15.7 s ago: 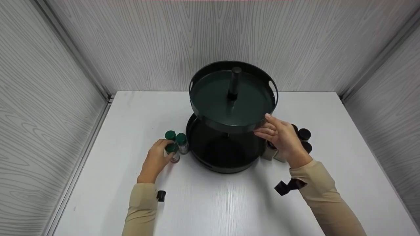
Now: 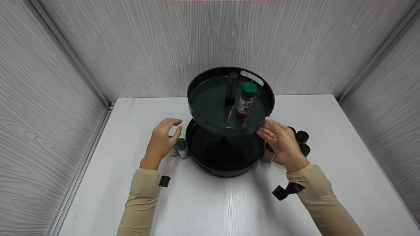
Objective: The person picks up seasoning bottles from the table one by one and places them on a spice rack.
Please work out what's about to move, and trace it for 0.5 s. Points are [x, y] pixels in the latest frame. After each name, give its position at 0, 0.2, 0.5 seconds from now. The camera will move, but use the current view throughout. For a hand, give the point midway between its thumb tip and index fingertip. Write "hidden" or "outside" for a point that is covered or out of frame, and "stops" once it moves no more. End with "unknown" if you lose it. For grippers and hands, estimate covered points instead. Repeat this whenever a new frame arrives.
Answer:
right hand: [263, 115] [262, 116] [252, 121]

